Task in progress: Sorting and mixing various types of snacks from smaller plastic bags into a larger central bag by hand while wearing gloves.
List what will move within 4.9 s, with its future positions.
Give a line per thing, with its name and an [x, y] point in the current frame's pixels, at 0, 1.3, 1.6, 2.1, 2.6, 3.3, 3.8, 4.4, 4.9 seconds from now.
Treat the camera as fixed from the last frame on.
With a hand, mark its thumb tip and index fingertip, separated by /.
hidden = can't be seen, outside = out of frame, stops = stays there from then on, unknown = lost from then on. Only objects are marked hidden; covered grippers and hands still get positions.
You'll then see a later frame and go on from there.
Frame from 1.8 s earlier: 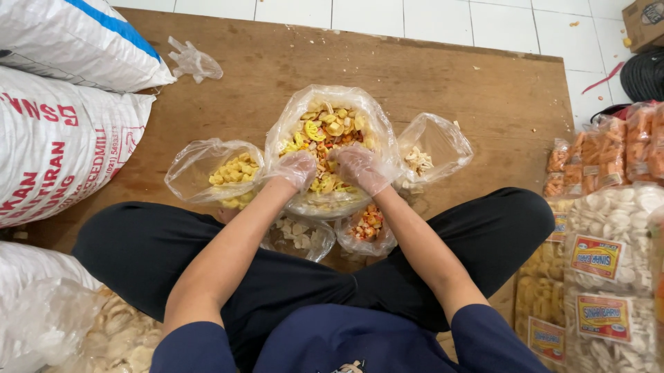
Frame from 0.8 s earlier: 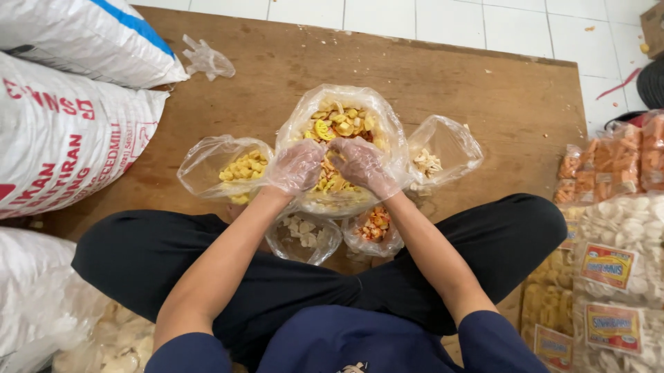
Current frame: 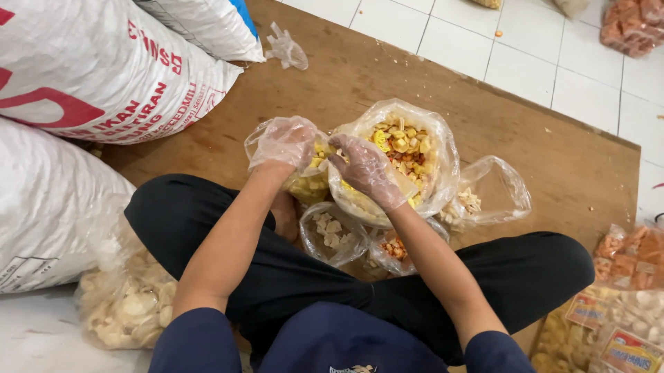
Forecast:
left hand: [303, 147]/[303, 148] [334, 145]/[331, 150] [332, 139]/[345, 135] [380, 166]/[377, 168] [368, 170]/[365, 174] [373, 166]/[369, 172] [370, 162]/[363, 166] [383, 163]/[374, 170] [360, 150]/[354, 155]
right hand: [330, 157]/[331, 144] [366, 153]/[368, 143] [403, 165]/[396, 149] [414, 172]/[420, 167] [437, 176]/[444, 179] [444, 167]/[458, 182] [416, 177]/[432, 179] [416, 169]/[425, 175] [397, 168]/[405, 162]

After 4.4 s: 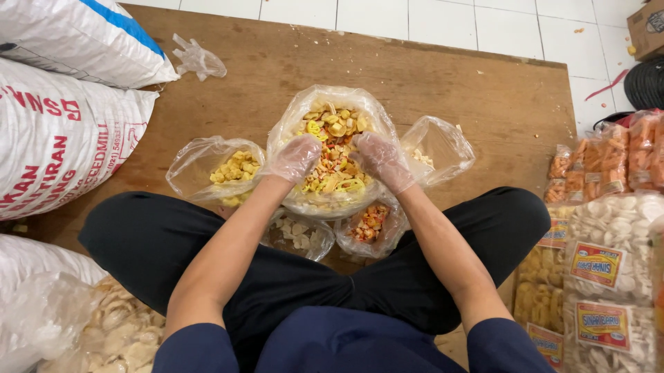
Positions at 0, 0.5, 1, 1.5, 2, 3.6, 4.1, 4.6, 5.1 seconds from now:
handful of yellow snack pieces: [309, 155] [293, 153] [233, 150] [210, 160] [215, 158] hidden hidden hidden hidden
left hand: [321, 154]/[315, 163] [288, 149]/[283, 156] [239, 147]/[237, 147] [202, 160]/[203, 159] [209, 156]/[213, 156] [314, 160]/[312, 164] [313, 158]/[310, 160] [313, 161]/[309, 167] [315, 154]/[315, 155]
right hand: [349, 152]/[360, 156] [326, 158]/[332, 150] [249, 162]/[253, 147] [221, 167]/[221, 156] [237, 160]/[236, 147] [347, 154]/[334, 149] [340, 148]/[339, 145] [336, 165]/[340, 163] [341, 153]/[343, 150]

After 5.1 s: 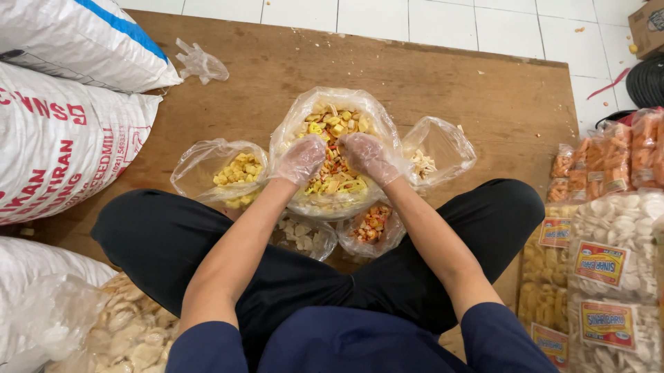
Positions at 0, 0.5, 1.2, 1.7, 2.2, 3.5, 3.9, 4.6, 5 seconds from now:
handful of yellow snack pieces: [315, 155] [315, 153] [254, 150] [220, 156] [217, 157] hidden hidden hidden hidden
left hand: [315, 155]/[314, 156] [302, 144]/[299, 137] [250, 146]/[250, 153] [221, 151]/[220, 155] [215, 154]/[213, 153] [228, 152]/[228, 154] [277, 146]/[276, 153] [322, 165]/[325, 165] [319, 164]/[322, 163]
right hand: [340, 153]/[342, 150] [332, 151]/[332, 147] [286, 150]/[284, 147] [242, 160]/[237, 147] [235, 161]/[231, 150] [251, 152]/[244, 139] [323, 140]/[318, 132] [352, 153]/[350, 149] [352, 146]/[332, 128]

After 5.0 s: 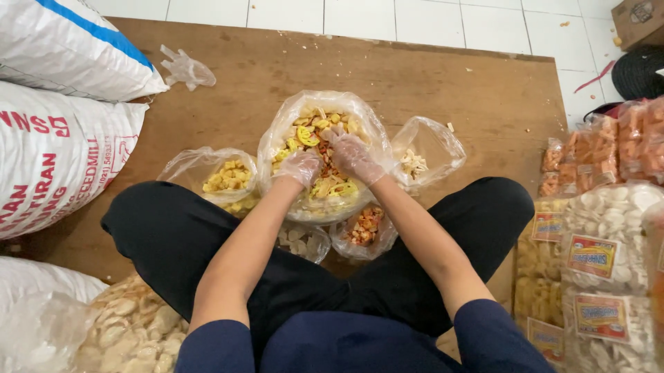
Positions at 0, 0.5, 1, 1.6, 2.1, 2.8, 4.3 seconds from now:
handful of yellow snack pieces: hidden hidden hidden [313, 152] [308, 151] [241, 150] [198, 167]
left hand: [309, 169]/[312, 168] [313, 169]/[310, 157] [308, 175]/[307, 163] [317, 164]/[314, 161] [317, 148]/[314, 154] [250, 152]/[248, 158] [208, 163]/[200, 165]
right hand: [341, 150]/[320, 133] [330, 147]/[318, 119] [322, 141]/[322, 134] [319, 156]/[313, 139] [324, 162]/[316, 142] [289, 162]/[290, 148] [208, 175]/[204, 165]

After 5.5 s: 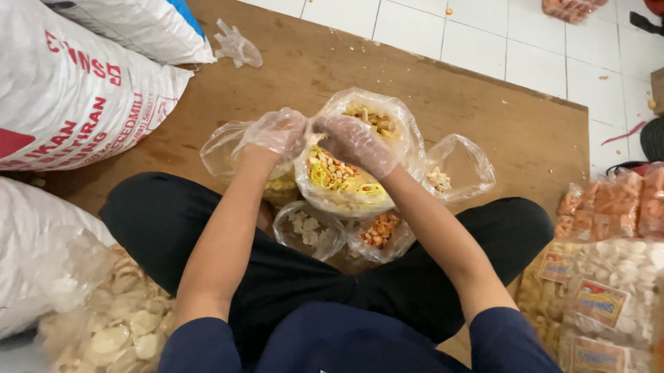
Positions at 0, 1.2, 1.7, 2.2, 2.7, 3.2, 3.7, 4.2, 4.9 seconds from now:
handful of orange and white snack pieces: hidden hidden hidden hidden hidden [341, 162] [375, 179] [398, 210] [400, 225]
left hand: [295, 138]/[295, 141] [340, 169]/[338, 167] [343, 165]/[339, 167] [342, 166]/[338, 168] [344, 167]/[339, 168] [342, 171]/[340, 169] [381, 175]/[374, 182] [399, 196]/[393, 193] [411, 226]/[402, 224]
right hand: [318, 146]/[314, 133] [366, 163]/[363, 161] [361, 167]/[362, 161] [362, 164]/[361, 160] [379, 168]/[373, 159] [371, 159]/[373, 155] [405, 187]/[409, 180] [423, 210]/[428, 204] [419, 224]/[426, 213]

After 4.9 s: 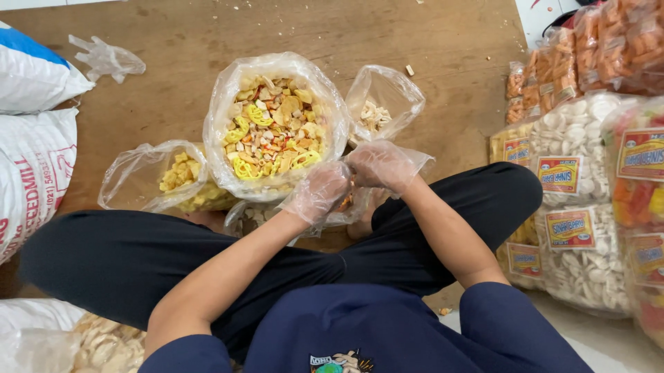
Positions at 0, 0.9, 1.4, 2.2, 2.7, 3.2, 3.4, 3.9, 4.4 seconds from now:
left hand: [353, 183]/[344, 184] [268, 148]/[270, 146] [266, 157]/[266, 155] [267, 151]/[264, 152] [261, 151]/[261, 152] [259, 154]/[262, 154] [258, 154]/[262, 154] [261, 148]/[263, 150] [269, 136]/[271, 137]
right hand: [353, 182]/[356, 169] [292, 155]/[287, 145] [285, 123]/[286, 119] [286, 118]/[279, 130] [282, 154]/[283, 151] [277, 162]/[284, 157] [275, 156]/[280, 154] [274, 137]/[273, 139] [274, 134]/[266, 131]

